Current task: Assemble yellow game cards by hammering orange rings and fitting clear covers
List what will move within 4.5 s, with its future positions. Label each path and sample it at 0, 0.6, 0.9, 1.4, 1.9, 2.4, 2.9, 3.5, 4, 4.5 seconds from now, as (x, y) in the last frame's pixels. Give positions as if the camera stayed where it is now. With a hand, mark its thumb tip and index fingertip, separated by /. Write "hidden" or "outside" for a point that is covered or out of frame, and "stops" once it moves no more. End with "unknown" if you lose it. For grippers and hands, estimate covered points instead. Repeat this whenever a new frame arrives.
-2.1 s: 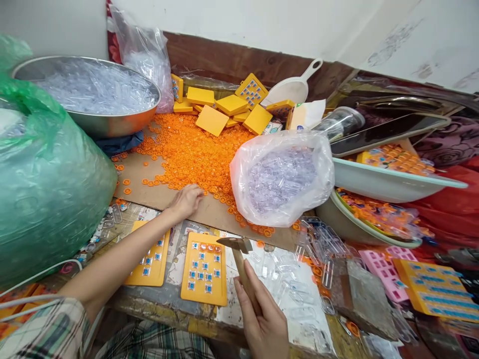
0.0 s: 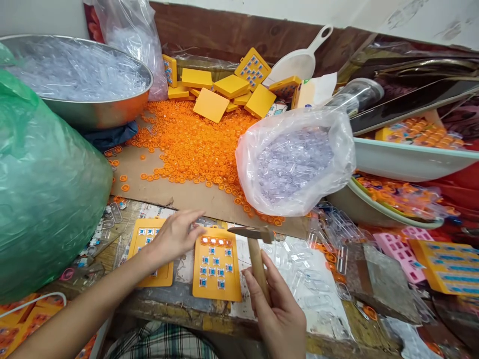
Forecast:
wooden-handled hammer: (257, 264) (264, 274) (271, 288) (277, 296) (271, 292) (277, 284) (268, 291) (258, 301) (269, 277) (270, 275)
left hand: (202, 226)/(207, 211) (212, 199)/(217, 199) (230, 257)/(237, 259) (230, 257)/(238, 249) (229, 241)/(232, 225) (220, 199)/(222, 203) (220, 209)/(223, 210) (217, 265)/(223, 253) (218, 200)/(223, 200) (221, 192)/(225, 192)
right hand: (248, 275)/(257, 251) (258, 284)/(267, 258) (265, 302)/(271, 275) (269, 313)/(278, 288) (267, 308)/(275, 287) (267, 297)/(278, 273) (260, 306)/(270, 281) (256, 318)/(260, 291) (260, 294)/(269, 269) (262, 285)/(271, 264)

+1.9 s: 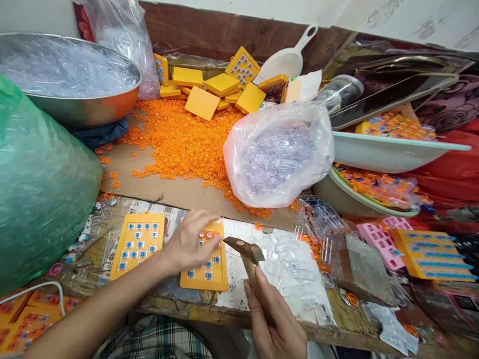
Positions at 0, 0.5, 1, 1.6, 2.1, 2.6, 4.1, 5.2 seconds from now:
wooden-handled hammer: (254, 276) (262, 271) (254, 277) (241, 285) (255, 264) (256, 262) hidden hidden
left hand: (217, 231)/(220, 216) (210, 193)/(213, 197) (210, 201)/(212, 203) (205, 254)/(210, 242) (207, 193)/(213, 193) (212, 185)/(216, 186) (150, 176)/(151, 175) (198, 267)/(209, 246)
right hand: (251, 293)/(256, 270) (253, 283)/(263, 260) (245, 291)/(255, 268) (240, 301)/(242, 275) (245, 280)/(255, 257) (247, 272)/(257, 252) unknown

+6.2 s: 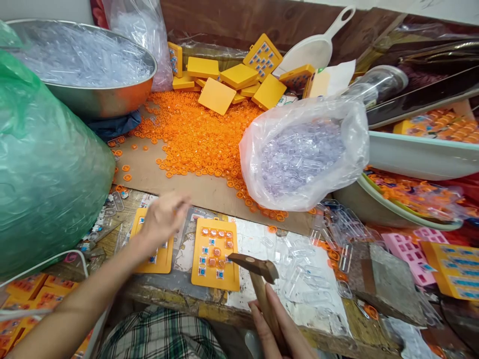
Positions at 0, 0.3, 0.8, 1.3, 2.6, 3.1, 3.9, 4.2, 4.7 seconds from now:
wooden-handled hammer: (261, 293) (259, 294) (258, 293) (231, 292) hidden hidden hidden (267, 299) (243, 289)
small orange ring: hidden hidden (199, 239) (203, 259) hidden (210, 266) stops
left hand: (187, 205)/(190, 200) (176, 179)/(179, 180) (195, 235)/(204, 219) (201, 263)/(210, 241) (202, 276)/(208, 259) (205, 278)/(203, 249) (263, 247)/(269, 254) (221, 238)/(228, 229) (201, 249)/(212, 236)
right hand: (258, 317)/(263, 285) (256, 316)/(265, 286) (253, 317)/(262, 287) (241, 318)/(234, 282) unknown

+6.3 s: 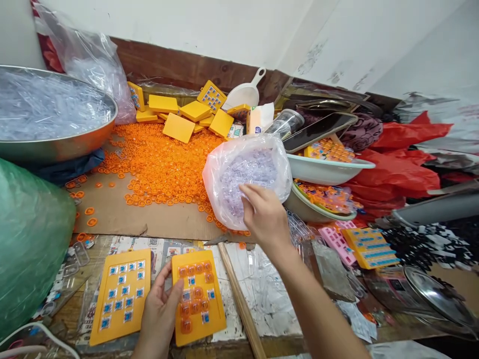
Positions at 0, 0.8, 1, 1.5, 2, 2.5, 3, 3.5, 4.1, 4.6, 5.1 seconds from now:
yellow game card: (198, 296) (178, 284) (174, 281) (156, 277) (146, 267) (157, 278) (188, 290) (198, 300) (198, 293) (204, 300) (202, 303)
clear plastic cover: hidden (248, 174) (252, 173) (248, 168) (164, 265) (167, 279) hidden hidden hidden hidden hidden
clear plastic cover: hidden hidden hidden hidden hidden hidden (261, 258) (198, 287) (199, 293) (204, 300) (203, 301)
left hand: (185, 275)/(172, 262) (163, 264)/(170, 259) (158, 262)/(164, 257) (139, 263)/(145, 253) (158, 273)/(141, 258) (178, 282)/(154, 274) (200, 284)/(185, 268) (205, 310)/(197, 270) (192, 281)/(192, 268) (200, 283)/(197, 272) (198, 278)/(197, 268)
right hand: (244, 204)/(232, 192) (249, 173)/(245, 165) (248, 174)/(251, 163) (245, 165)/(253, 162) (169, 272)/(170, 262) (184, 275)/(195, 267) (252, 268)/(249, 256) (214, 287)/(197, 281) (200, 283)/(215, 245) (207, 288)/(219, 253) (210, 289)/(223, 251)

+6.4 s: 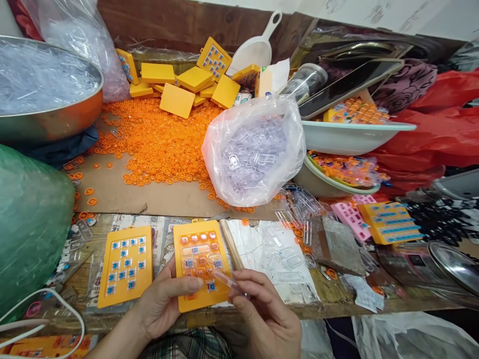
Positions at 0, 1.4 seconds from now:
yellow game card: (202, 264) (105, 258)
left hand: (202, 282)/(202, 242) (115, 275)/(98, 245)
right hand: (235, 293)/(236, 287) (160, 294)/(170, 251)

